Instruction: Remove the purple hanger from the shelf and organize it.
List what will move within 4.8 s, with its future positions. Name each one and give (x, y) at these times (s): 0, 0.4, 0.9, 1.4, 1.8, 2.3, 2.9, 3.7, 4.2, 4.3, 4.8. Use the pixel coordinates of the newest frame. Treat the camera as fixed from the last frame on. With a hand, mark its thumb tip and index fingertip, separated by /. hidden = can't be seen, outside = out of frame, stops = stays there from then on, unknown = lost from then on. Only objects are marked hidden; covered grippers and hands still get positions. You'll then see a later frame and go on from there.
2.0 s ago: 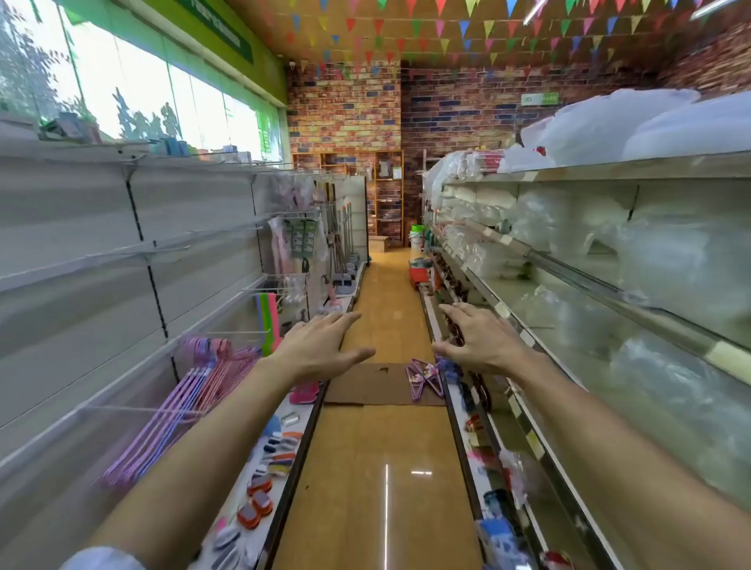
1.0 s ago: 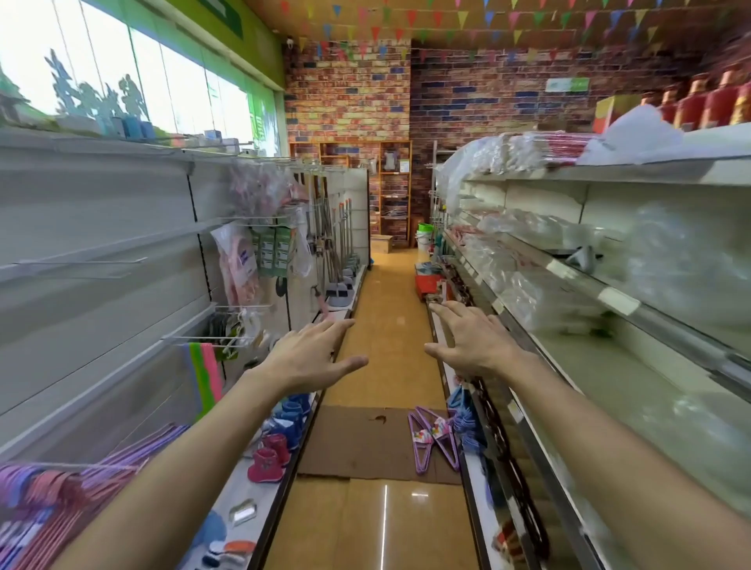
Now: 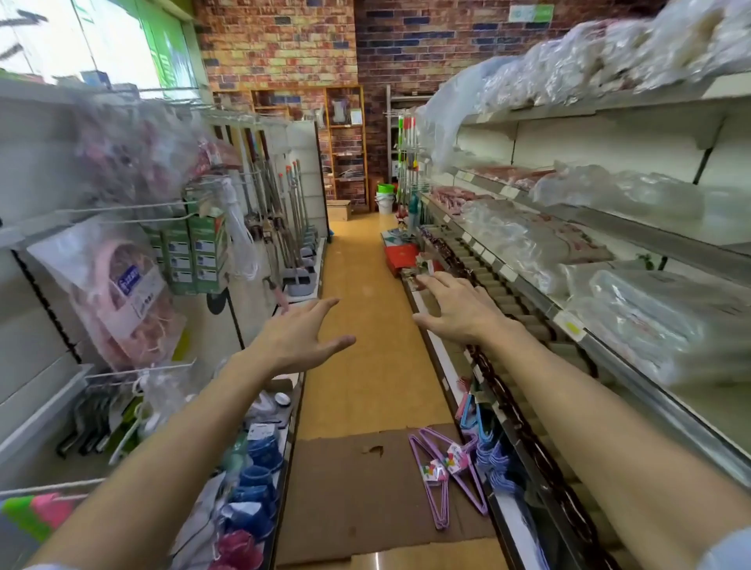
purple hanger bundle: (458, 463) (458, 463) (458, 463) (458, 463) (458, 463) (458, 463) (458, 463) (456, 461) (450, 460) (447, 459) (409, 461)
left hand: (356, 334)/(338, 292) (367, 273)/(350, 247) (369, 268)/(358, 249) (373, 314)/(364, 299) (374, 384)/(365, 369) (376, 435)/(370, 419) (398, 445)/(394, 433) (415, 456)/(414, 445) (416, 459)/(416, 452) (414, 459)/(414, 452) (405, 447)/(400, 437)
right hand: (411, 314)/(419, 272) (403, 261)/(409, 234) (402, 261)/(408, 241) (404, 304)/(413, 286) (402, 371)/(410, 353) (402, 417)/(408, 399) (434, 449)/(438, 441) (467, 480)/(474, 479) (459, 468)/(461, 473) (456, 467)/(458, 470) (412, 467)/(417, 466)

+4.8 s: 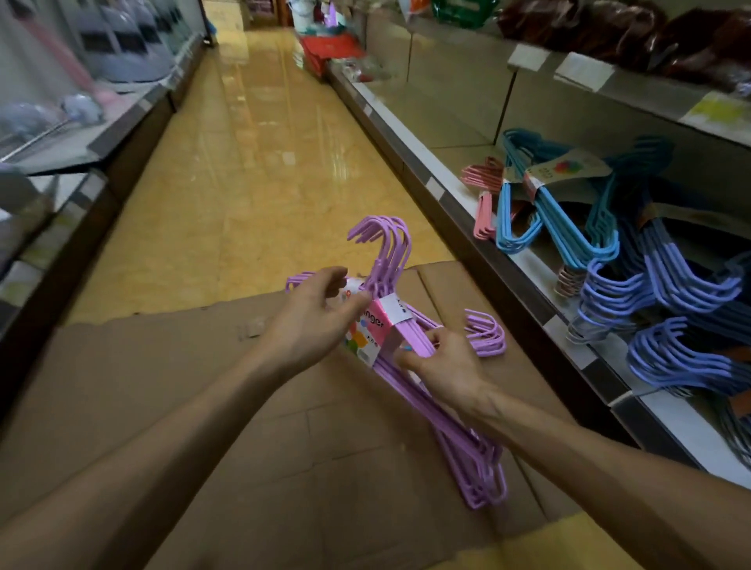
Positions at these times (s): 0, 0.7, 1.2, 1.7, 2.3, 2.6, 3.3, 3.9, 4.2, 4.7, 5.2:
purple hanger bundle: (385, 335) (255, 389) (153, 444) (18, 457) outside outside (113, 362) stops
purple hanger bundle: (467, 452) (467, 452) (467, 452) (467, 452) (467, 452) (467, 452) (467, 452) (467, 452) (436, 362) (425, 343) (328, 351)
left hand: (369, 289)/(347, 265) (240, 273)/(235, 269) (152, 294)/(134, 332) outside outside outside (215, 292)/(221, 287) (352, 297)/(356, 293) (335, 312)/(340, 307) (335, 307)/(342, 305) (344, 307)/(339, 293)
right hand: (395, 352)/(410, 349) (256, 454)/(246, 426) (158, 538)/(148, 503) (4, 568)/(25, 520) (87, 545)/(75, 520) (120, 519)/(113, 501) (304, 427)/(294, 409) (457, 383)/(478, 371) (459, 412)/(475, 398) (445, 394)/(441, 395) (378, 373)/(386, 372)

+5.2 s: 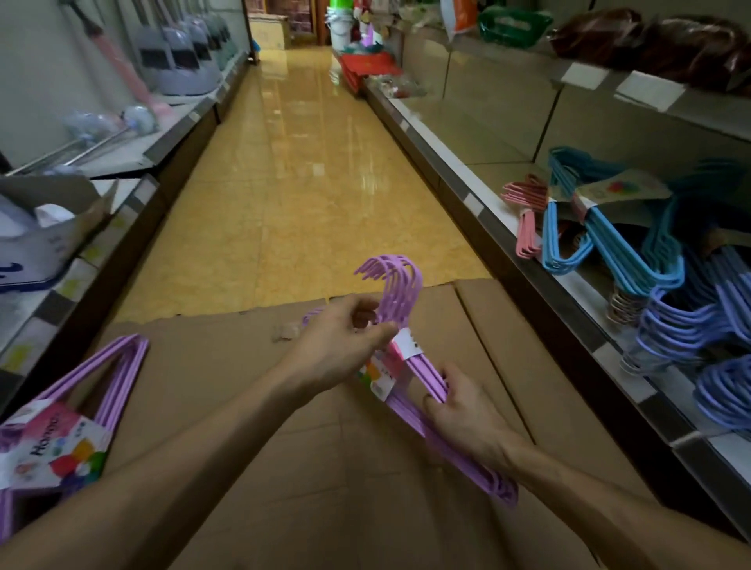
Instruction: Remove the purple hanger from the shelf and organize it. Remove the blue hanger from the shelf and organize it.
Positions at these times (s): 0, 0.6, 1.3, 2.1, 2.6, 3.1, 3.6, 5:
purple hanger bundle: (397, 370) (304, 397) (302, 417) (215, 420) (85, 439) (22, 498) (51, 488) hidden
left hand: (396, 322)/(391, 308) (338, 295)/(312, 315) (321, 297)/(332, 292) (209, 270)/(196, 256) (43, 314)/(45, 293) outside/(12, 354) (16, 377)/(7, 364) (480, 255)/(484, 265)
right hand: (422, 392)/(430, 392) (327, 420)/(347, 416) (277, 473)/(264, 452) (177, 482)/(185, 452) (190, 464)/(191, 469) (186, 476)/(184, 477) (190, 486)/(187, 491) (593, 332)/(585, 335)

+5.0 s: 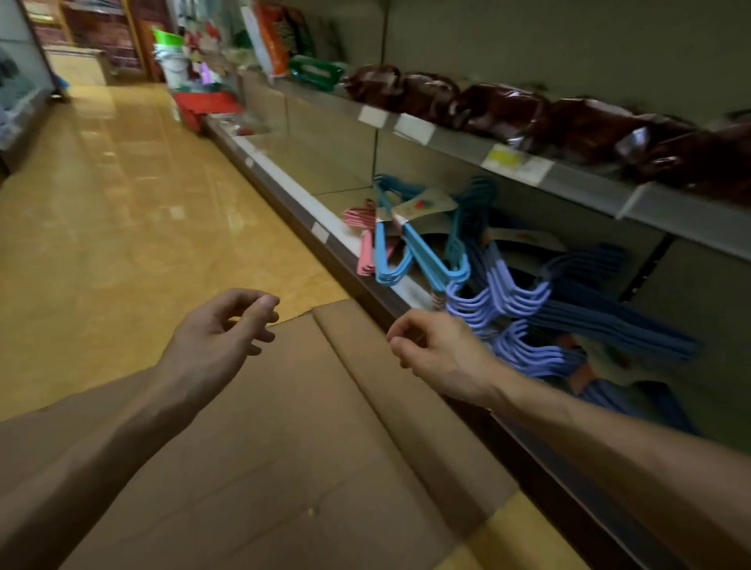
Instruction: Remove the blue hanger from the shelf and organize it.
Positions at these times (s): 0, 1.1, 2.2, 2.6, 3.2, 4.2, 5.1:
blue hanger bundle with paper label: (516, 253) (519, 244) (530, 279) (385, 319) (195, 392) (154, 458) outside
left hand: (267, 292)/(280, 299) (396, 268)/(406, 263) (440, 271)/(439, 276) (323, 246)/(311, 244) (219, 256)/(220, 273) (94, 278)/(135, 298) outside
right hand: (391, 337)/(387, 341) (534, 264)/(529, 264) (567, 324)/(566, 309) (443, 372)/(426, 334) (267, 412)/(240, 339) (111, 529)/(114, 494) outside

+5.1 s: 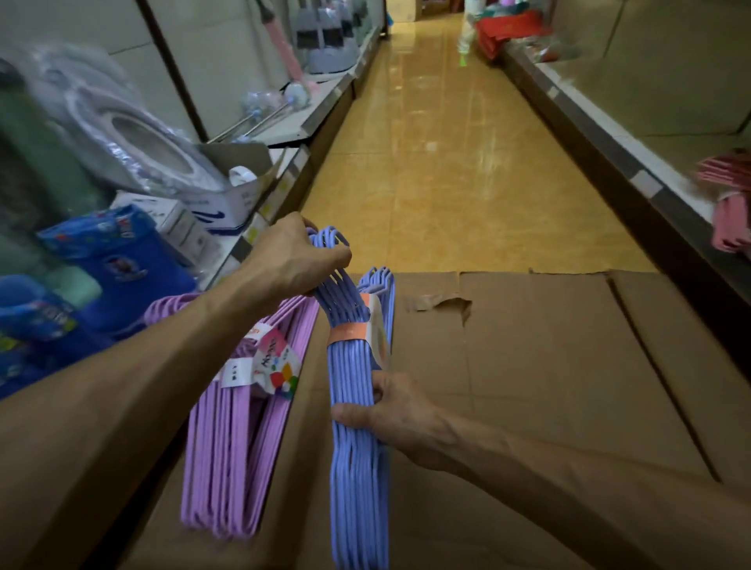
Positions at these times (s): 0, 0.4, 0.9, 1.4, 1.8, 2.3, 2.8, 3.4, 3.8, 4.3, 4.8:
blue hanger bundle with paper label: (358, 370) (285, 381) (276, 372) (289, 381) stops
left hand: (347, 256)/(327, 246) (272, 290)/(250, 269) (252, 283)/(230, 262) (327, 232)/(324, 222) (496, 190)/(494, 186) outside outside outside outside outside outside
right hand: (331, 411)/(339, 397) (271, 432)/(275, 414) (245, 420)/(269, 406) (367, 379)/(363, 375) (555, 352)/(541, 351) outside outside outside outside outside outside

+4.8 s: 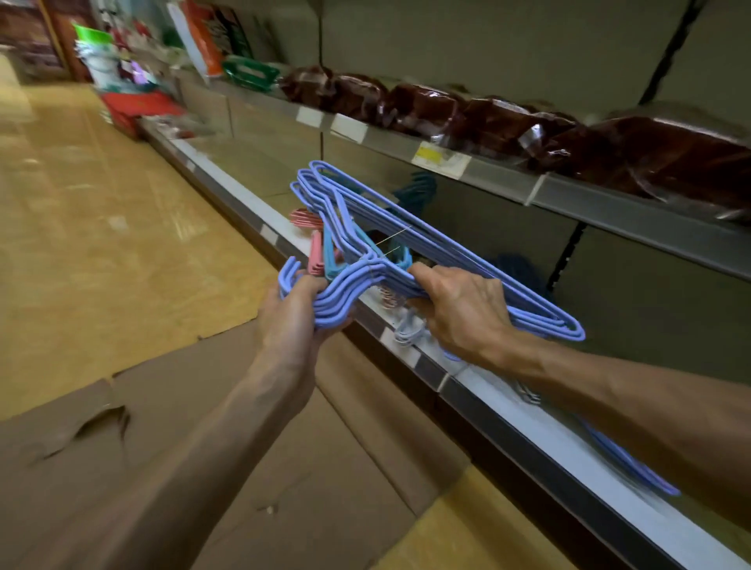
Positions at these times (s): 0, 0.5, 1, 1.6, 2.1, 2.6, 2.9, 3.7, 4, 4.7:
blue hanger bundle without label: (393, 259) (208, 336) (8, 433) outside outside outside outside outside outside hidden
left hand: (322, 285)/(323, 278) (114, 226)/(113, 241) outside outside outside outside outside outside (56, 296)/(82, 290) (366, 272)/(377, 265)
right hand: (410, 293)/(415, 284) (207, 362)/(228, 359) outside/(23, 437) outside outside outside outside (14, 525)/(17, 525) (196, 416)/(191, 421) (509, 331)/(522, 334)

